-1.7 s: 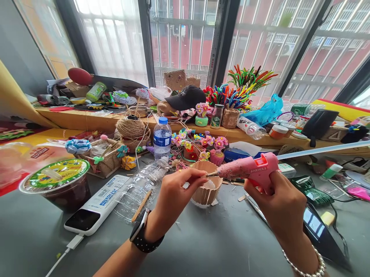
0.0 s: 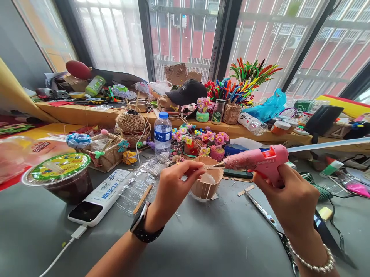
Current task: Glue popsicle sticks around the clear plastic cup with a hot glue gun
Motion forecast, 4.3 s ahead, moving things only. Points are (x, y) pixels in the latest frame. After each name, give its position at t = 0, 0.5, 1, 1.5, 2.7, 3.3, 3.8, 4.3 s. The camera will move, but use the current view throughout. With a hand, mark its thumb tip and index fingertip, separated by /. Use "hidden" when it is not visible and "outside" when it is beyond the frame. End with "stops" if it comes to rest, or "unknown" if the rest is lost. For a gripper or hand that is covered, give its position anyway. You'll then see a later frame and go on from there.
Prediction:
pink hot glue gun: (264, 160) (265, 160) (267, 159) (270, 158) (267, 159) (271, 158) (271, 159) (276, 158)
right hand: (258, 172)/(271, 183) (261, 171)/(276, 186) (263, 170)/(277, 183) (268, 170)/(281, 184) (266, 172)/(278, 183) (261, 172)/(280, 184) (262, 171)/(281, 183) (269, 171)/(285, 183)

